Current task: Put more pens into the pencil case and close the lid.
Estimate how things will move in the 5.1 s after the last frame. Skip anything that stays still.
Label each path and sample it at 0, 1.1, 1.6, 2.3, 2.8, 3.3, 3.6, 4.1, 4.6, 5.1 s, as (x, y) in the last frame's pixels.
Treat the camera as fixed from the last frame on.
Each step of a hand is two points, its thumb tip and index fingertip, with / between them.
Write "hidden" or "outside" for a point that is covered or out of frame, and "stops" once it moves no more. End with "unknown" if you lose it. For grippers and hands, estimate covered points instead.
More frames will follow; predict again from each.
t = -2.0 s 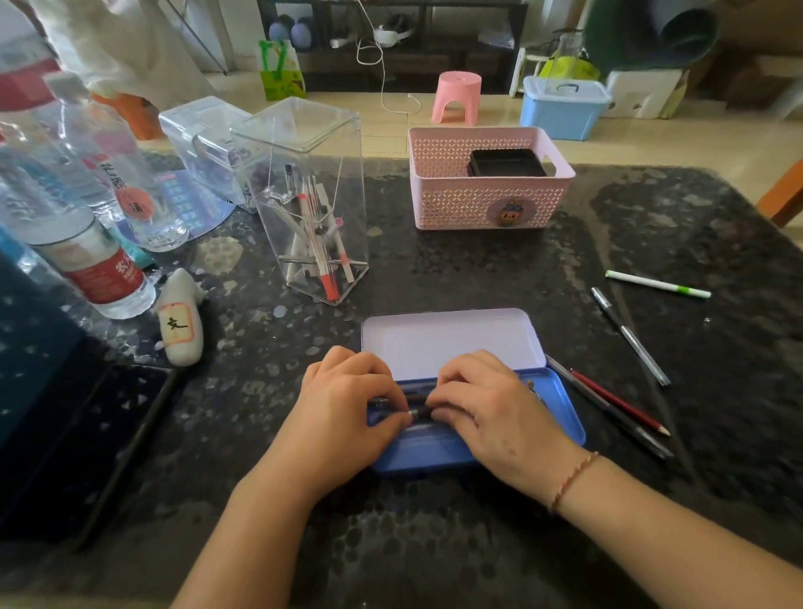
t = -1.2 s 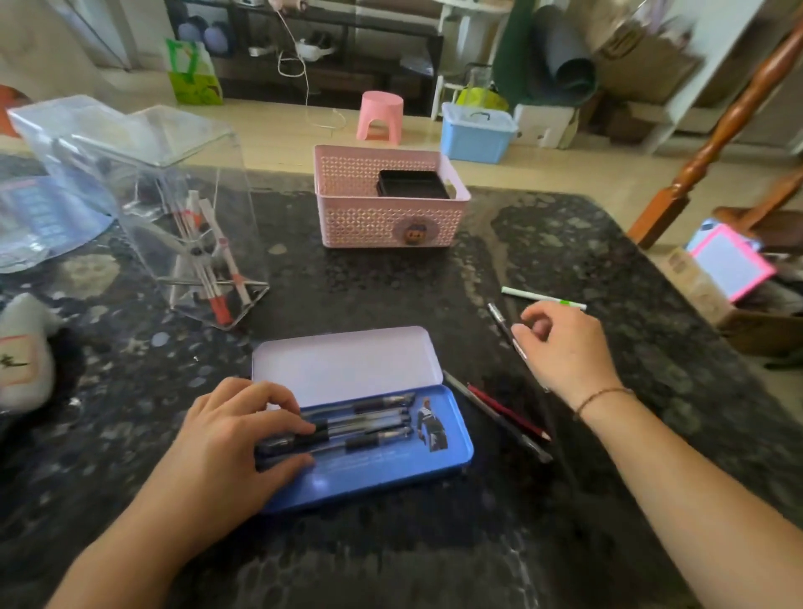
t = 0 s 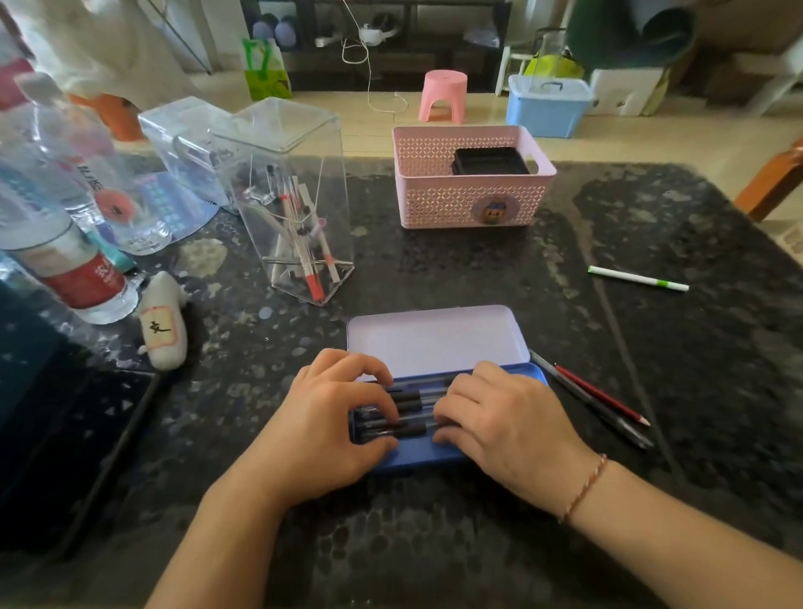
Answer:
clear gel pen with black grip: (592, 401) (644, 334) (428, 404) (474, 413) (443, 435) (450, 438) stops
red pencil: (602, 394) (602, 394) (602, 394) (602, 394) (602, 394) (602, 394) (609, 390) (404, 461) (417, 455) (420, 456)
left hand: (401, 445)/(399, 425) (411, 439)/(390, 430) (388, 422)/(384, 414) (388, 437)/(388, 431) (378, 435)/(387, 432) (407, 456)/(400, 440) (417, 454)/(407, 438) (375, 394)/(387, 391) (410, 454)/(409, 372) (417, 447)/(417, 371)
right hand: (437, 431)/(446, 423) (642, 329)/(654, 315) (463, 410)/(434, 394) (482, 385)/(518, 343) (458, 441)/(466, 425) (474, 407)/(491, 396) (610, 404)/(619, 402) (423, 457)/(429, 452) (612, 303)/(619, 284) (646, 279)/(649, 283)

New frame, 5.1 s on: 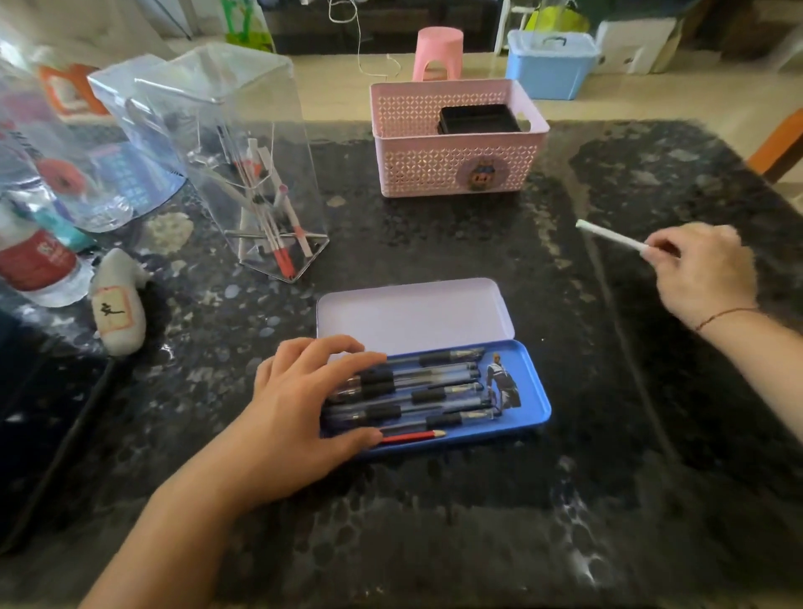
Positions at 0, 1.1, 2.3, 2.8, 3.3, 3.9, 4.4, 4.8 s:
blue tin pencil case: (427, 384) (427, 384) (427, 384) (427, 384) (427, 384) (427, 384) (433, 387) (432, 400)
white pen with green band: (634, 244) (454, 434) (416, 436) (440, 432) (375, 440) (411, 436) (411, 436) hidden
left hand: (383, 435)/(387, 353) (386, 450)/(398, 440) (375, 434)/(385, 435) (375, 429)/(351, 423) (356, 443)/(334, 437) (369, 401)/(303, 322) (274, 338)/(305, 328) (335, 409)/(335, 399)
right hand: (645, 246)/(649, 251) (516, 422)/(507, 403) (426, 430)/(416, 419) (460, 429)/(455, 422) (383, 435)/(386, 433) (520, 320)/(529, 288) (553, 296)/(533, 274) (542, 380)/(529, 373)

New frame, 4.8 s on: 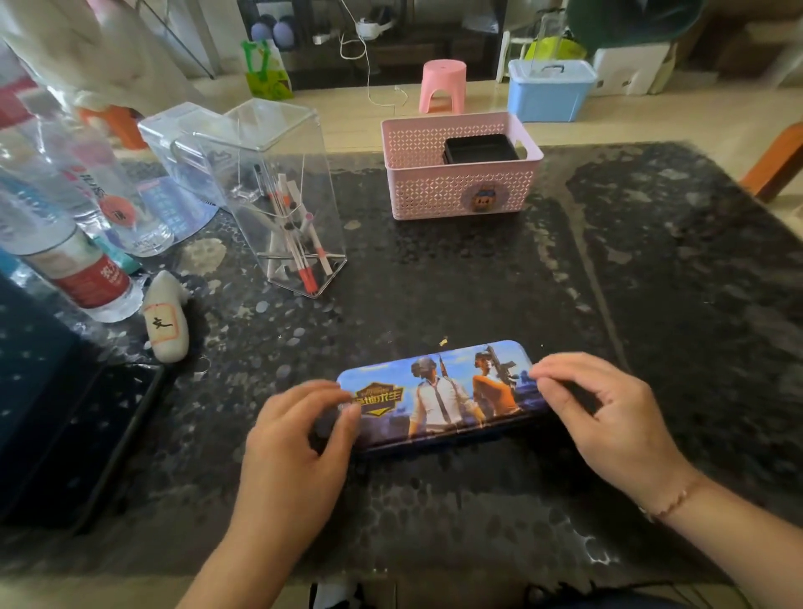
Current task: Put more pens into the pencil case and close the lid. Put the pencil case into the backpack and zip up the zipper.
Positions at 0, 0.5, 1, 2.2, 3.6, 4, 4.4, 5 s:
left hand: (358, 402)/(356, 395) (460, 413)/(418, 367) (389, 425)/(350, 400) unknown
right hand: (537, 376)/(526, 371) (473, 369)/(466, 340) (512, 371)/(529, 370) unknown

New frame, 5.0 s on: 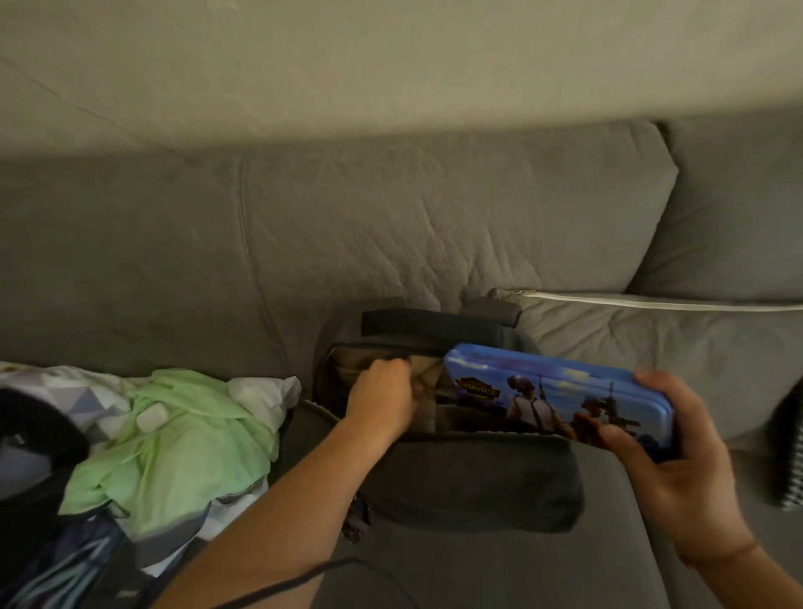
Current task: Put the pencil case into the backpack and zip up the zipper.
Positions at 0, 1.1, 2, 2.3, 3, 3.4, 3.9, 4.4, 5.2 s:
blue tin pencil case: (558, 402) (497, 417) (512, 397) (513, 367) (436, 414) (427, 398) hidden hidden hidden
dark gray backpack: (445, 427) (442, 443) (441, 427) (445, 424) (444, 452) (444, 448) (441, 422) (443, 445) (448, 435)
left hand: (417, 377)/(409, 375) (401, 399)/(408, 396) (437, 371)/(446, 358) (425, 428)/(446, 395) (422, 441)/(422, 436) (400, 416)/(403, 419) (412, 395)/(415, 396) (413, 378)/(415, 368) (414, 415)/(421, 398)
right hand: (611, 430)/(637, 370) (561, 428)/(569, 377) (566, 406)/(581, 353) (551, 379)/(574, 325) (413, 418)/(417, 392) (436, 404)/(446, 366) (444, 355)/(445, 344) (444, 451)/(447, 458) (434, 398)/(442, 395)

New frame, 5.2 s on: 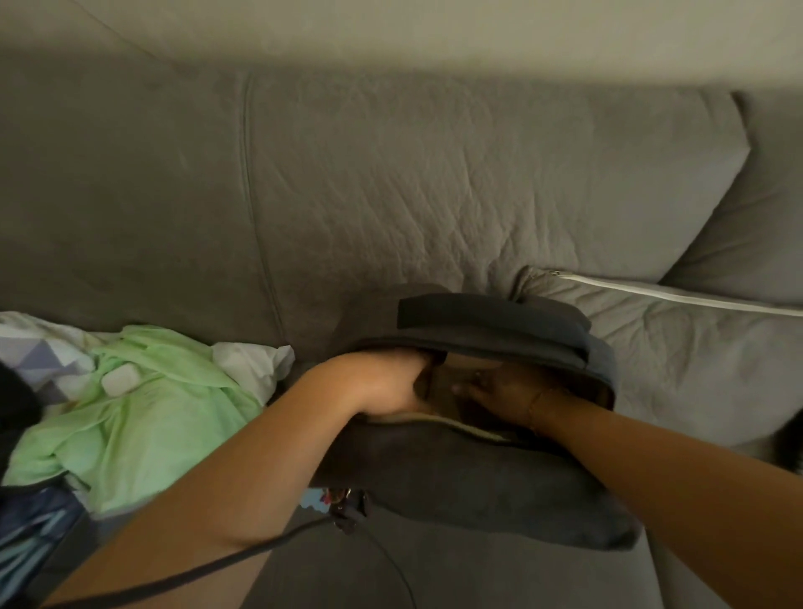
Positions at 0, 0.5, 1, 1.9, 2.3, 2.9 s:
dark gray backpack: (474, 427) (465, 421) (460, 449) (474, 440) stops
left hand: (443, 402)/(448, 383) (350, 389)/(330, 374) (356, 400)/(352, 406) (455, 301)/(442, 334) (403, 465)/(416, 315) (428, 457)/(432, 303)
right hand: (456, 383)/(462, 380) (609, 451)/(604, 430) (524, 452)/(494, 474) (410, 374)/(440, 316) (404, 387)/(407, 353) (419, 391)/(423, 365)

